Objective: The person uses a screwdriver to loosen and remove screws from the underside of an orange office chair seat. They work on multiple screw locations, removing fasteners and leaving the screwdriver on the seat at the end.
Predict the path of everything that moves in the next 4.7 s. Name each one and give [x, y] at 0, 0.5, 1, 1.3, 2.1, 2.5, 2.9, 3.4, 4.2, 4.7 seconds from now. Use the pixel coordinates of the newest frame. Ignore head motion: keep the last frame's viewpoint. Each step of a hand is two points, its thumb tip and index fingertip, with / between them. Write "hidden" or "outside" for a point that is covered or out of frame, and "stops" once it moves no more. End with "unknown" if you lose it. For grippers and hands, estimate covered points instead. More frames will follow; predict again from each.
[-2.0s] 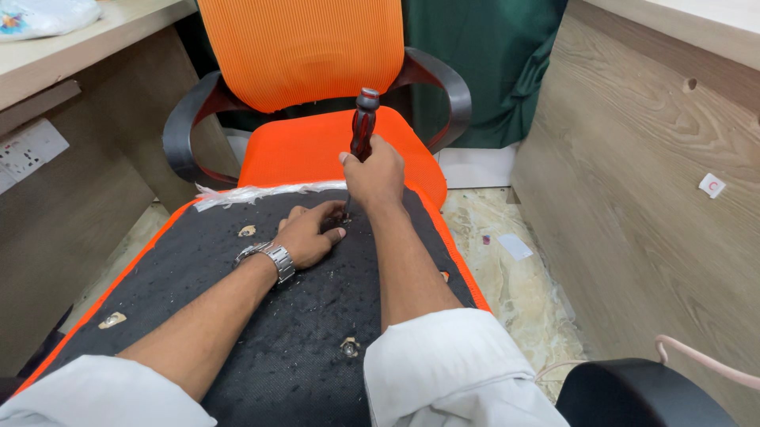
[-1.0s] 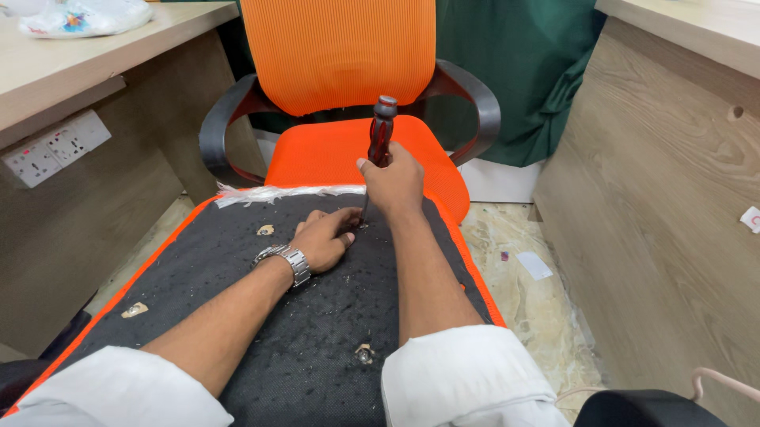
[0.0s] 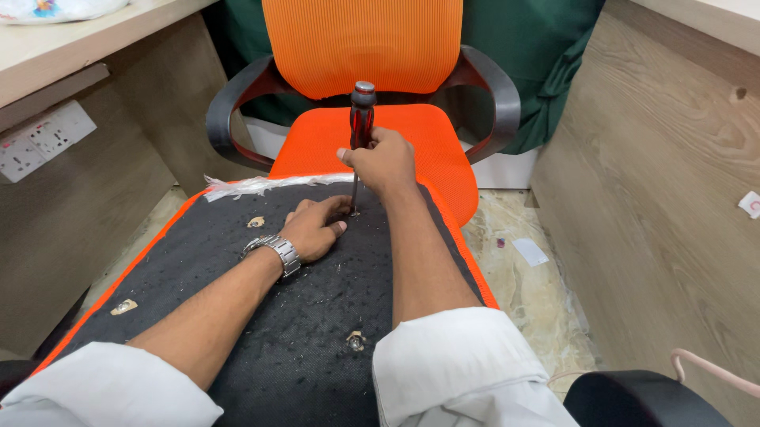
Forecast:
red and black screwdriver: [360, 133] [360, 131] [353, 102] [387, 100] [402, 106] [392, 100] [374, 93] [371, 91] [383, 95] [382, 91]
orange chair seat with black underside: [292, 299] [292, 299] [292, 284] [293, 284] [293, 285] [291, 283] [294, 284] [285, 282] stops
left hand: [341, 228]/[349, 200] [345, 226]/[353, 198] [354, 205]/[358, 183] [357, 206]/[363, 179] [359, 207]/[365, 181] [360, 206]/[365, 178] [373, 191]/[366, 186] [365, 188]/[358, 187] [361, 186]/[358, 178] [359, 186]/[362, 177]
right hand: [342, 155]/[358, 152] [346, 157]/[361, 145] [347, 130]/[362, 106] [375, 124]/[391, 106] [385, 125]/[400, 114] [377, 124]/[391, 112] [371, 119]/[386, 80] [353, 117]/[372, 105] [358, 118]/[381, 108] [366, 122]/[380, 103]

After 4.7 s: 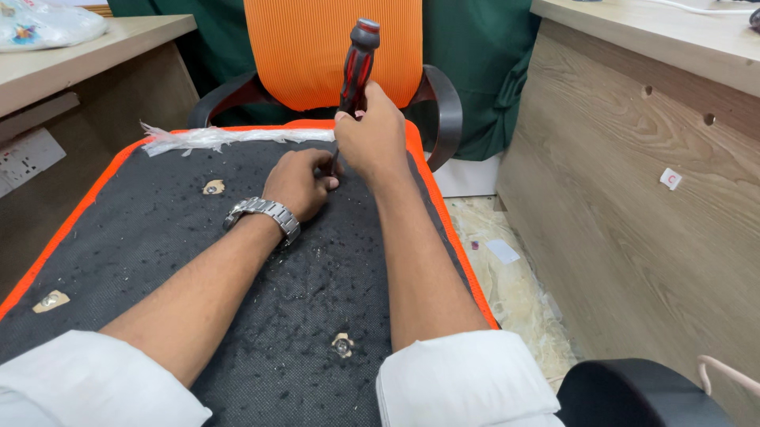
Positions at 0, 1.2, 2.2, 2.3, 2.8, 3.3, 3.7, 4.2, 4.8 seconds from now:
right hand: [339, 114]/[352, 96] [331, 127]/[360, 128] [318, 117]/[348, 127] [316, 115]/[342, 108] [323, 112]/[332, 93] [318, 121]/[333, 106] [323, 118]/[351, 121] [318, 118]/[348, 118] [325, 121]/[336, 110]

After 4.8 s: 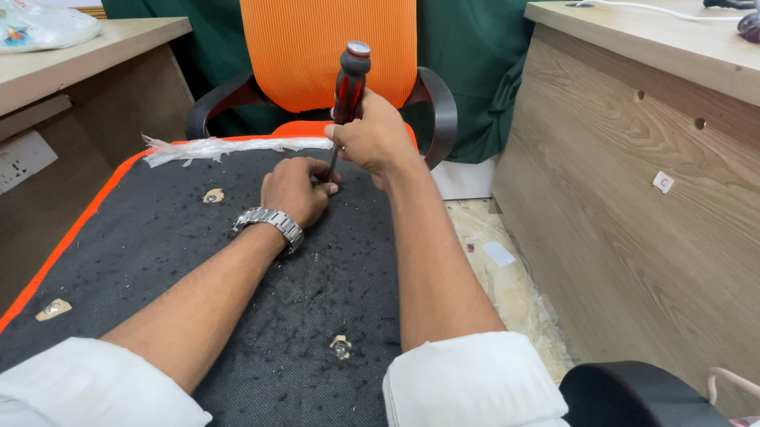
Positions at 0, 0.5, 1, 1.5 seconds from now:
red and black screwdriver: [347, 101] [345, 99] [349, 99] [318, 200]
orange chair seat with black underside: [256, 282] [256, 283] [259, 279] [268, 270]
left hand: [334, 188]/[334, 182] [335, 184]/[334, 181] [332, 189]/[333, 177] [319, 207]/[325, 189]
right hand: [323, 128]/[334, 117] [325, 124]/[331, 104] [328, 126]/[348, 120] [331, 192]/[317, 178]

